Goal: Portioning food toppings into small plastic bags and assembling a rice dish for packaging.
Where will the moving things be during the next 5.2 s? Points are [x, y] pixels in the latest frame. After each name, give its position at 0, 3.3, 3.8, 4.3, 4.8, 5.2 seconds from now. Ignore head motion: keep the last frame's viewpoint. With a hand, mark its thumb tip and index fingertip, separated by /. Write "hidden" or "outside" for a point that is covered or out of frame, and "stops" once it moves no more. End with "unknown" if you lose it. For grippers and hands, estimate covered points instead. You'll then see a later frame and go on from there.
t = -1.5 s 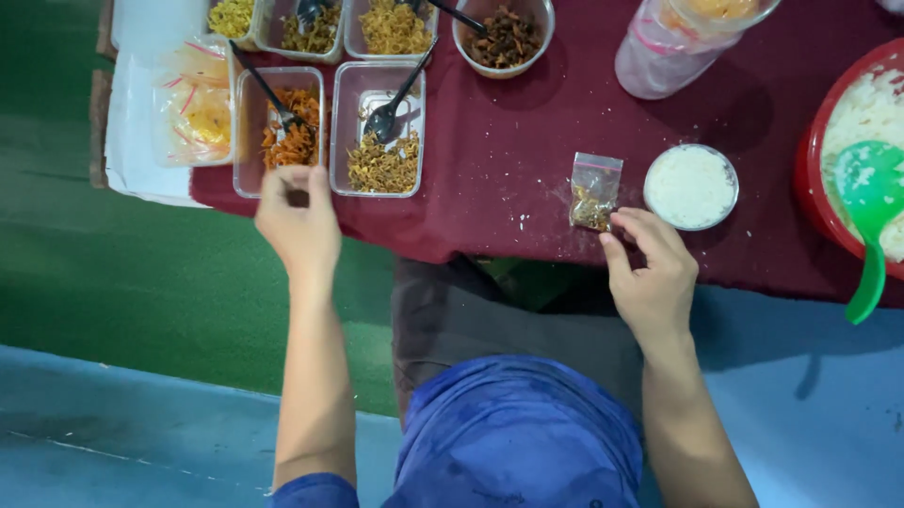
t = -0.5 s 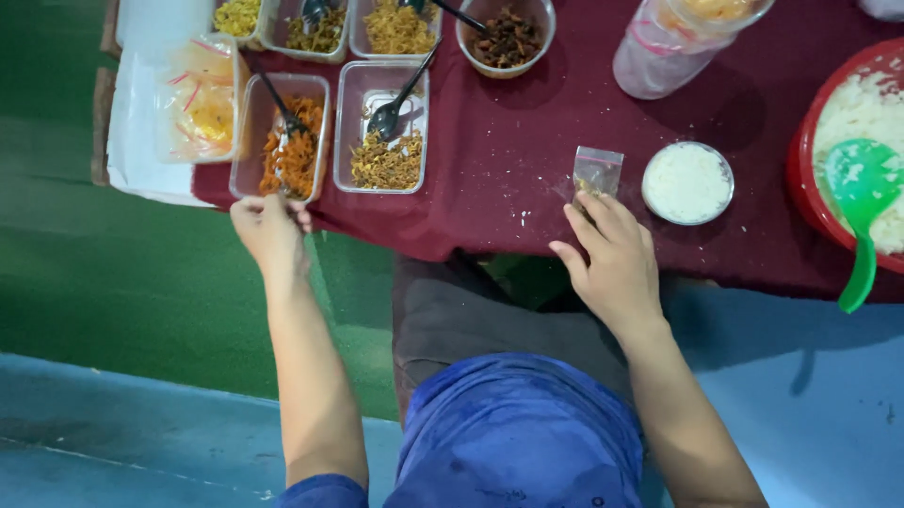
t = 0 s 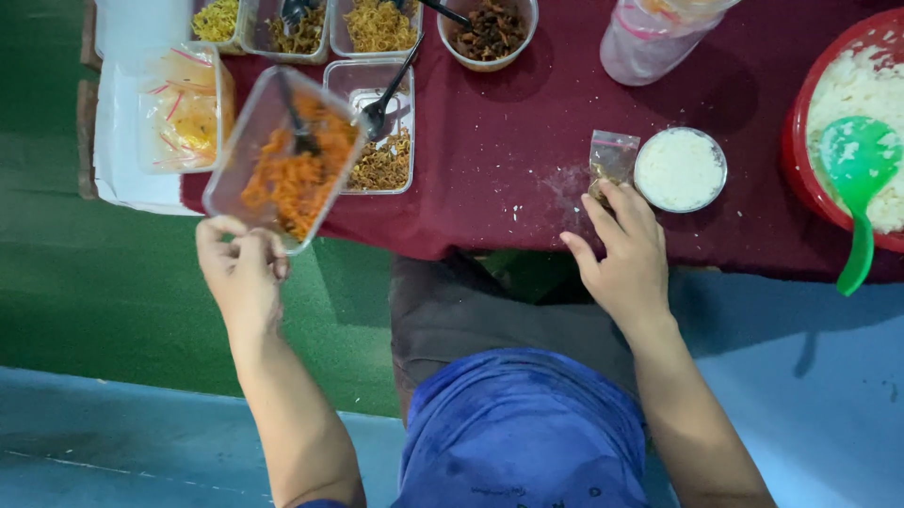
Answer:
clear rectangular tub of orange shredded topping: [285, 158] [514, 173] stops
black plastic fork: [294, 117] [569, 158] stops
small clear zip bag for orange topping: hidden hidden [630, 150] [523, 182] [502, 254] [541, 252]
right hand: [561, 231]/[584, 197] [691, 221]/[715, 185] [626, 185]/[688, 114] outside [573, 186]/[584, 129] [555, 258]/[555, 251]

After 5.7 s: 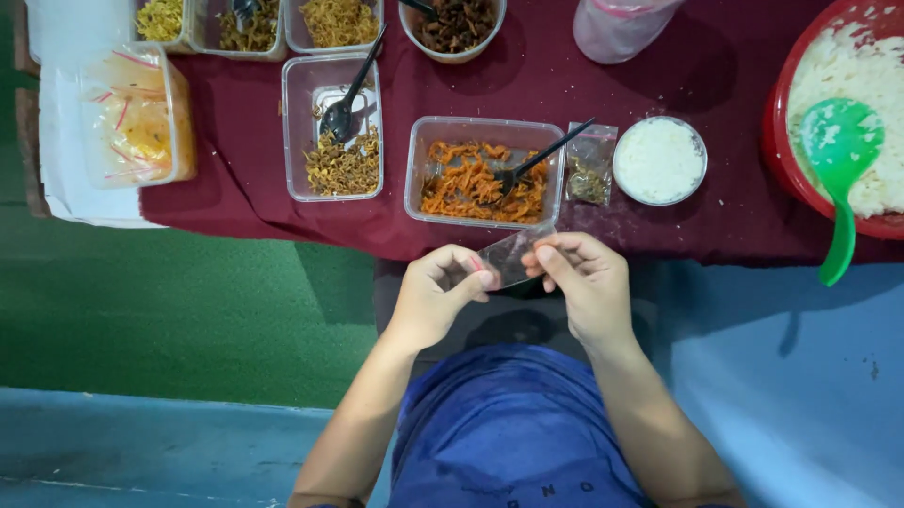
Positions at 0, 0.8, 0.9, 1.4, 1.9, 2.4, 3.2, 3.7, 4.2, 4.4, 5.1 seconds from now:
black plastic fork: [541, 155] [541, 155] [541, 155] [541, 155] [541, 155] [541, 155] [541, 155] [541, 155] [538, 154] [538, 158] [577, 156]
small clear zip bag for orange topping: [514, 258] [498, 259] [495, 259] [514, 270] [512, 262] [506, 288] [499, 267] [470, 271] [409, 182] [420, 177] [440, 180]
left hand: [495, 276]/[488, 271] [509, 289]/[501, 289] [511, 292]/[501, 290] [507, 282]/[508, 285] [511, 287]/[505, 283] [493, 291]/[510, 291] [492, 276]/[496, 277] [472, 285]/[469, 280] [405, 190]/[407, 189] [405, 183]/[405, 179] [441, 184]/[436, 187]
right hand: [537, 248]/[538, 240] [499, 287]/[509, 275] [502, 285]/[508, 274] [517, 272]/[511, 267] [513, 275]/[511, 269] [517, 279]/[514, 277] [524, 277]/[526, 261] [551, 208]/[566, 181] [559, 128]/[563, 133] [566, 136]/[567, 136] [623, 136]/[609, 140]

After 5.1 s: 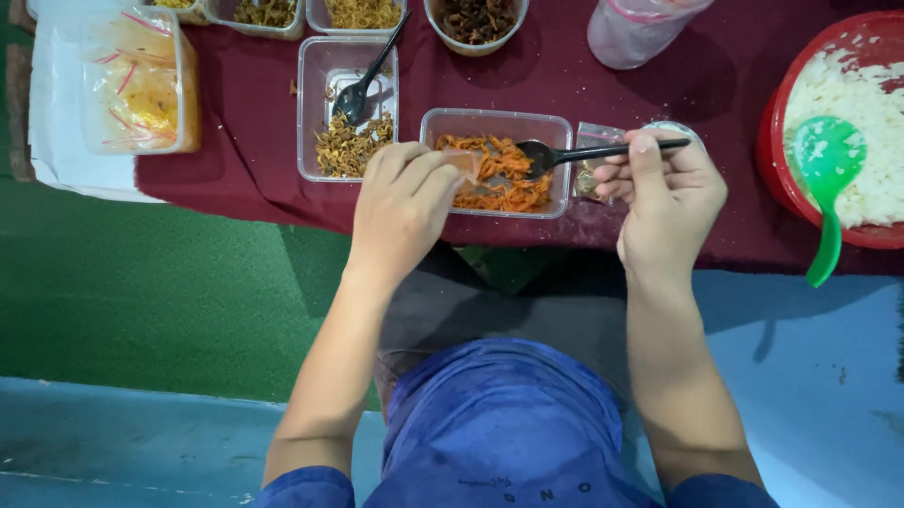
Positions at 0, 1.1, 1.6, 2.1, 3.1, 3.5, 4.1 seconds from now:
black plastic fork: [596, 151] [547, 166] [586, 163] [553, 164] [604, 153] [586, 150] [593, 162]
small clear zip bag for orange topping: [460, 167] [483, 174] [462, 161] [445, 165] [464, 161] [495, 168] [493, 169]
left hand: [461, 171]/[456, 174] [488, 183]/[478, 179] [454, 169]/[455, 169] [434, 175]/[438, 171] [460, 166]/[456, 164] [490, 178]/[484, 177] [485, 178]/[478, 184]
right hand: [641, 135]/[626, 139] [575, 160]/[575, 155] [611, 146]/[606, 150] [576, 156]/[570, 156] [644, 141]/[632, 144] [604, 147]/[608, 141] [624, 156]/[618, 155]

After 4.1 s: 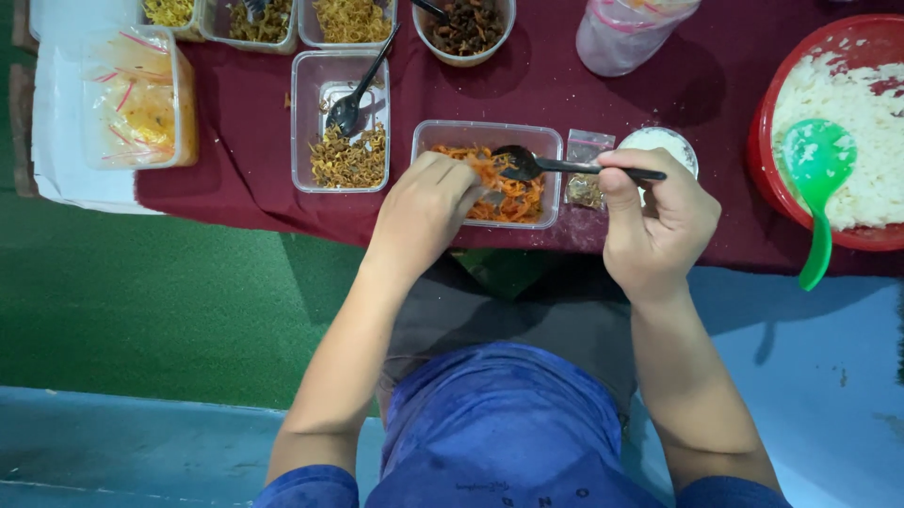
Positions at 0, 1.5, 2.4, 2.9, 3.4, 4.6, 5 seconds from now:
black plastic fork: [576, 168] [557, 196] [573, 165] [568, 179] [586, 166] [567, 174] [541, 188]
small clear zip bag for orange topping: [483, 175] [480, 191] [487, 189] [494, 190] [494, 186] [483, 178] [472, 172]
left hand: [476, 184]/[468, 190] [479, 193]/[480, 193] [488, 204]/[489, 204] [489, 199]/[487, 202] [496, 207]/[496, 204] [479, 184]/[471, 191] [463, 163]/[457, 166]
right hand: [606, 162]/[602, 159] [569, 185]/[559, 186] [602, 139]/[586, 149] [591, 172]/[576, 168] [614, 155]/[597, 153] [590, 174]/[581, 172] [565, 187]/[559, 189]

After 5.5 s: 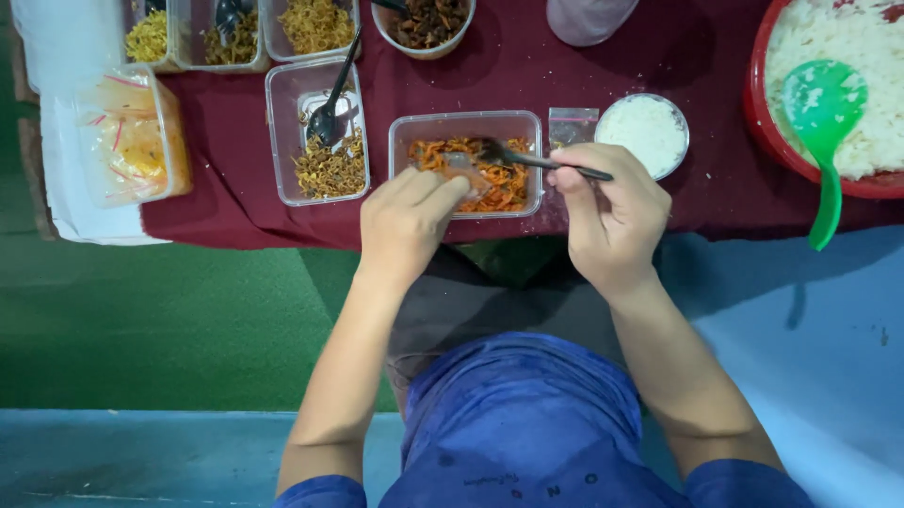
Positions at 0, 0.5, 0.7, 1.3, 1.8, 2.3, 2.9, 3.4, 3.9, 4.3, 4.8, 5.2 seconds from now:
black plastic fork: [542, 162] [518, 196] [493, 184] [503, 169] [510, 166] [519, 168] [526, 168] [531, 180] [526, 177] [512, 191] [488, 191] [488, 191]
small clear zip bag for orange topping: [465, 175] [466, 182] [473, 183] [449, 173] [414, 167] [417, 167] [450, 167] [455, 169] [418, 153] [429, 166] [496, 253] [490, 264]
left hand: [459, 185]/[465, 188] [462, 188]/[466, 189] [472, 192]/[475, 191] [442, 178]/[451, 179] [402, 167]/[401, 168] [396, 171]/[396, 169] [449, 167]/[440, 165] [455, 171]/[446, 168] [403, 143]/[402, 148] [426, 165]/[424, 168] [492, 249]/[491, 245] [481, 261]/[479, 254]
right hand: [565, 162]/[554, 159] [528, 199]/[520, 193] [502, 186]/[495, 183] [524, 166]/[514, 164] [532, 158]/[527, 157] [554, 154]/[542, 151] [548, 171]/[548, 165] [554, 183]/[550, 182] [554, 169]/[553, 167] [520, 197]/[537, 175] [509, 245]/[507, 242] [498, 258]/[498, 253]

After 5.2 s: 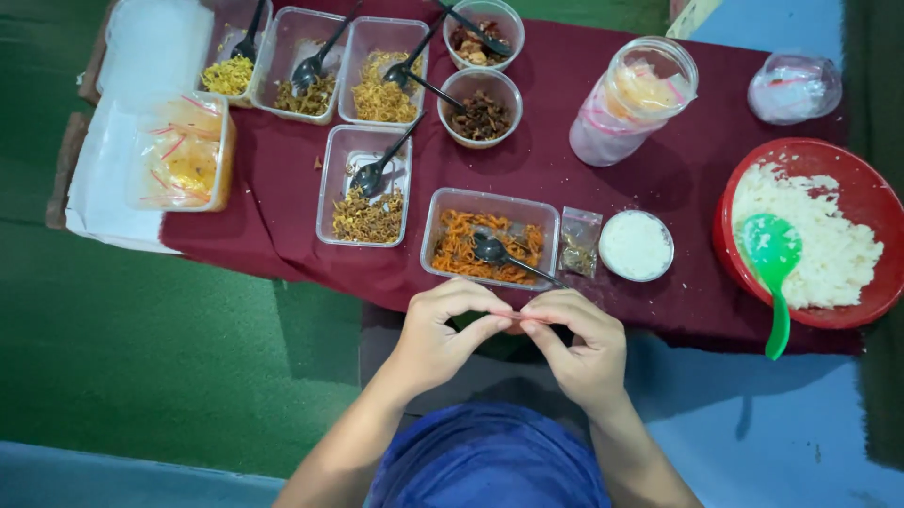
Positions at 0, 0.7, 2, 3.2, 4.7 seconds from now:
clear rectangular tub of orange shredded topping: [490, 238] [490, 238] [456, 229] [266, 180] [266, 180]
black plastic fork: [514, 261] [514, 261] [496, 249] [293, 158] [293, 158]
small zip bag of brown topping: [579, 243] [579, 243] [579, 243] [579, 243] [503, 279]
small clear zip bag for orange topping: [516, 322] [515, 332] [575, 318] [509, 316] [466, 271]
left hand: [509, 317]/[509, 311] [512, 328]/[509, 334] [384, 232]/[390, 241] [505, 321]/[499, 286] [499, 282]/[493, 270]
right hand: [522, 318]/[523, 314] [520, 327]/[522, 333] [599, 305]/[600, 303] [526, 301]/[520, 293] [577, 288]/[621, 279]

